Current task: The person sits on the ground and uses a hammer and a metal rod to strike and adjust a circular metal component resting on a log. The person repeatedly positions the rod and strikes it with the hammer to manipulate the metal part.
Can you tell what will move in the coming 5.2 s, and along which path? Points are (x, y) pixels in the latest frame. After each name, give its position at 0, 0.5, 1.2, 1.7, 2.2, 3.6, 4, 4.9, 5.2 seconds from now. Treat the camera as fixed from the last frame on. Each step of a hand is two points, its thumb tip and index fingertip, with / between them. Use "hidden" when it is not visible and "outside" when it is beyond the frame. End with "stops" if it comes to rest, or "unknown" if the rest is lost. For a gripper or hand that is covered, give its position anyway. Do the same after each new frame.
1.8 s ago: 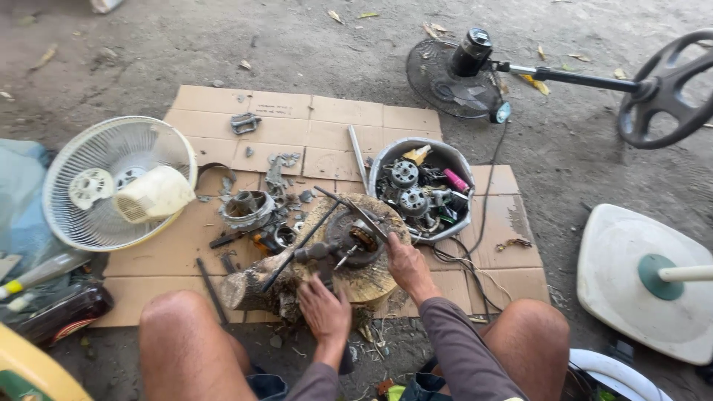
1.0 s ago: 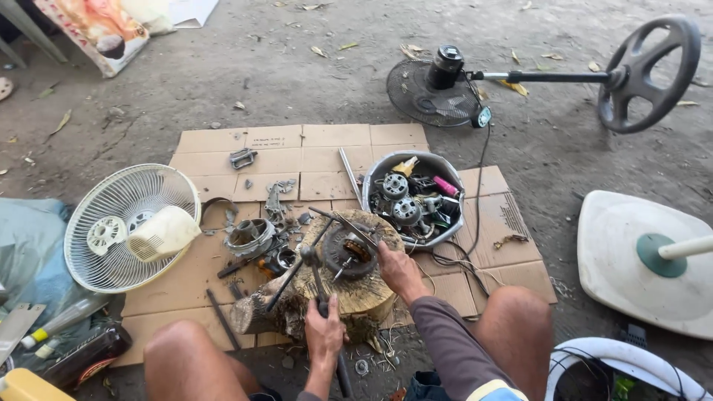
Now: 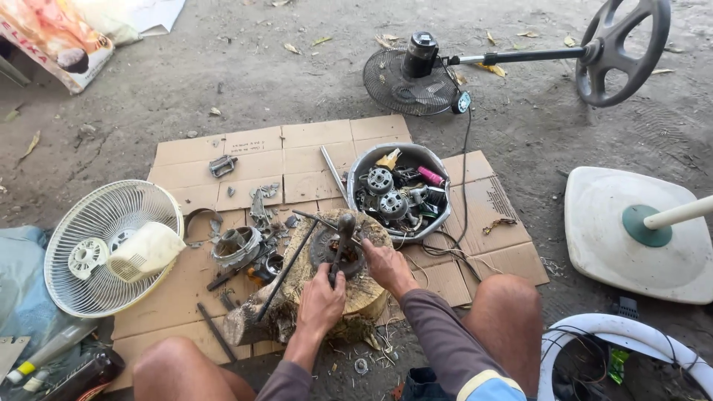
ball-peen hammer: (339, 254) (335, 245) (334, 223) (334, 252) (324, 224) (315, 247) (296, 279) (298, 274) (301, 279)
round motor stator with copper windings and shaft: (349, 255) (349, 255) (349, 255) (349, 255) (349, 255) (349, 255) (349, 255) (349, 255) (351, 240)
left hand: (337, 272)/(336, 268) (337, 268)/(335, 266) (335, 248)/(340, 241) (333, 278)/(335, 272) (328, 249)/(333, 237) (327, 272)/(324, 279) (306, 302)/(299, 296) (313, 281)/(300, 272) (363, 257)/(335, 232)

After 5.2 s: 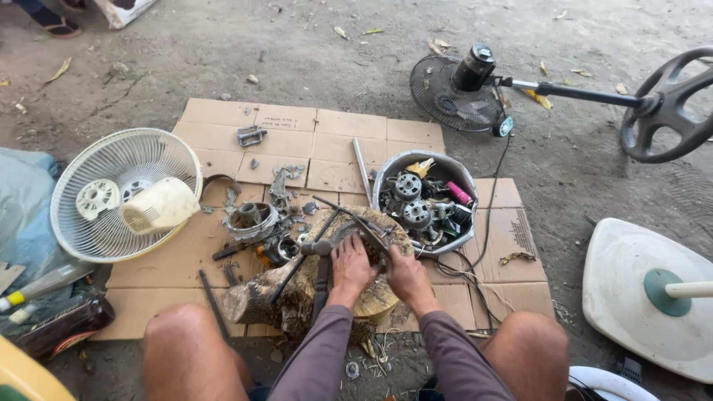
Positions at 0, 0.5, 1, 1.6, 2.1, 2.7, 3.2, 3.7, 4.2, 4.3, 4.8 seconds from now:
T-shaped metal rod wrench: (305, 253) (305, 253) (305, 253) (305, 253) (317, 241) (263, 241) (303, 248) (329, 248) (336, 249) (317, 251) (301, 254)
flat metal knife blade: (371, 232) (369, 239) (370, 237) (371, 235) (370, 234) (375, 233) (378, 235) (380, 238) stops
left hand: (381, 266)/(358, 234) (380, 264)/(352, 234) (380, 264)/(355, 232) (375, 261)/(355, 236) (294, 281)/(290, 274) (273, 270)/(281, 272) (310, 285)/(315, 277) (327, 286)/(332, 275) (335, 290)/(341, 280) (323, 292)/(327, 282) (312, 292)/(311, 281)
right hand: (385, 262)/(386, 260) (384, 262)/(386, 263) (383, 261)/(385, 262) (378, 260)/(392, 247) (379, 266)/(383, 235) (377, 261)/(387, 238) (381, 263)/(387, 238) (382, 267)/(384, 242) (382, 267)/(386, 240) stops

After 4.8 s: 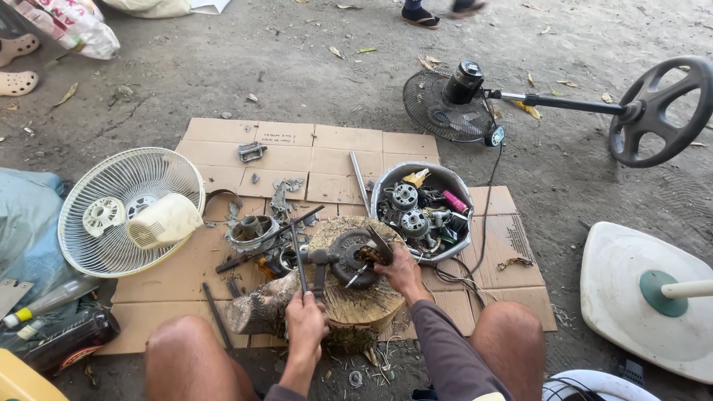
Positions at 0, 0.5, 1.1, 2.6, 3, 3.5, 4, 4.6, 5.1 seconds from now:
T-shaped metal rod wrench: (299, 261) (301, 261) (331, 265) (364, 257) (327, 256) (350, 269) (281, 254) (284, 274) (265, 278)
left hand: (309, 297)/(309, 287) (313, 297)/(317, 288) (341, 306)/(336, 292) (347, 298)/(353, 288) (323, 292)/(327, 284) (343, 315)/(340, 309) (292, 288)/(294, 288) (283, 296)/(279, 287) (270, 298)/(264, 290)

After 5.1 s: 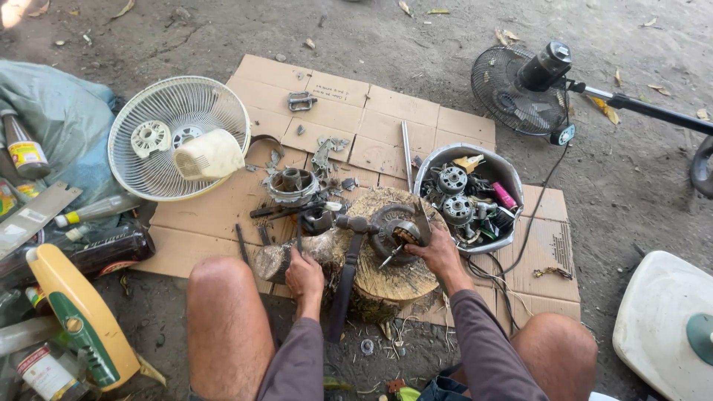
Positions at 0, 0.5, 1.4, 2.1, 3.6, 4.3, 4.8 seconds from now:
flat metal knife blade: (422, 221) (422, 220) (419, 219) (458, 199) (408, 222) stops
round motor stator with copper windings and shaft: (405, 234) (405, 233) (415, 231) (404, 234) (408, 237) (418, 246) (418, 246)
left hand: (304, 256)/(298, 246) (313, 252)/(306, 245) (411, 249)/(403, 214) (418, 253)/(392, 218) (412, 261)/(388, 236) (361, 273)/(339, 253) (362, 266)/(360, 270)
right hand: (404, 251)/(419, 234) (401, 251)/(418, 235) (410, 234)/(413, 238) (459, 229)/(462, 227) (426, 254)/(427, 252) (429, 254)/(428, 254) (433, 251)/(429, 254)

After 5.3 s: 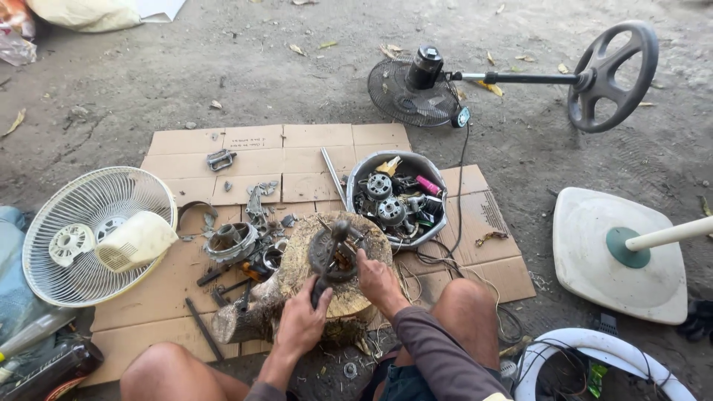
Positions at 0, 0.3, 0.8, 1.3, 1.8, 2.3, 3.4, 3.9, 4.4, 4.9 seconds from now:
ball-peen hammer: (328, 264) (329, 265) (329, 255) (316, 270) (325, 265) (312, 265) (281, 276) stops
left hand: (327, 292)/(325, 283) (330, 298)/(323, 282) (334, 292)/(327, 265) (326, 298)/(323, 294) (328, 300)/(317, 274) (317, 297)/(312, 280) (333, 274)/(331, 271) (323, 275)/(328, 277) (323, 280)/(323, 280) (342, 280)/(311, 247)
right hand: (362, 260)/(361, 262) (362, 263)/(361, 263) (363, 262)/(362, 265) (361, 260)/(362, 261) (362, 261)/(358, 261) (360, 262)/(358, 257) (357, 265)/(361, 260) (356, 264)/(360, 259) (354, 267)/(357, 265) (349, 271)/(354, 266)

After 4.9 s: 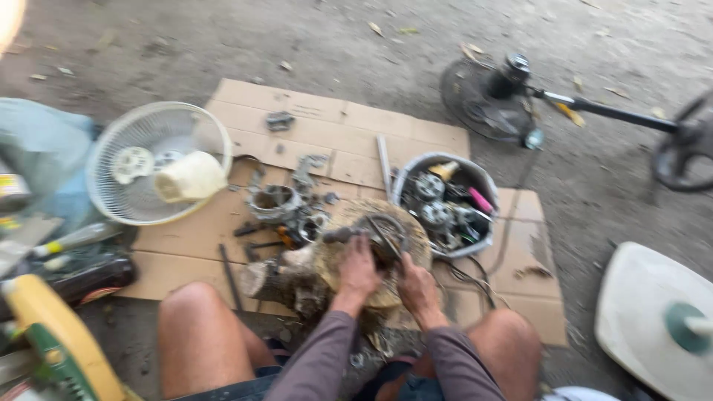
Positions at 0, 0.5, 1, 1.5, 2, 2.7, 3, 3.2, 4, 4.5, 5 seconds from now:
ball-peen hammer: (344, 247) (344, 247) (344, 247) (344, 247) (344, 247) (344, 247) (344, 247) (344, 247) (352, 265) (401, 258) (430, 267)
flat metal knife blade: (384, 237) (385, 242) (388, 239) (393, 236) (395, 230) (399, 236) (397, 236) (397, 236) (394, 239) (397, 246) (400, 243)
left hand: (386, 275)/(365, 233) (398, 265)/(377, 238) (398, 261)/(375, 234) (404, 268)/(372, 232) (402, 272)/(383, 236) (404, 271)/(385, 237) (405, 271)/(386, 237) (405, 270)/(385, 237) (354, 303)/(338, 278) (374, 282)/(372, 284) (383, 286)/(380, 278)
right hand: (396, 267)/(401, 264) (400, 268)/(400, 269) (401, 267)/(403, 271) (404, 262)/(410, 267) (407, 258)/(409, 263) (407, 265)/(408, 269) (407, 265)/(409, 267) (406, 266)/(409, 266) (402, 270)/(407, 269) (409, 268)/(409, 272) (414, 271)/(413, 272)

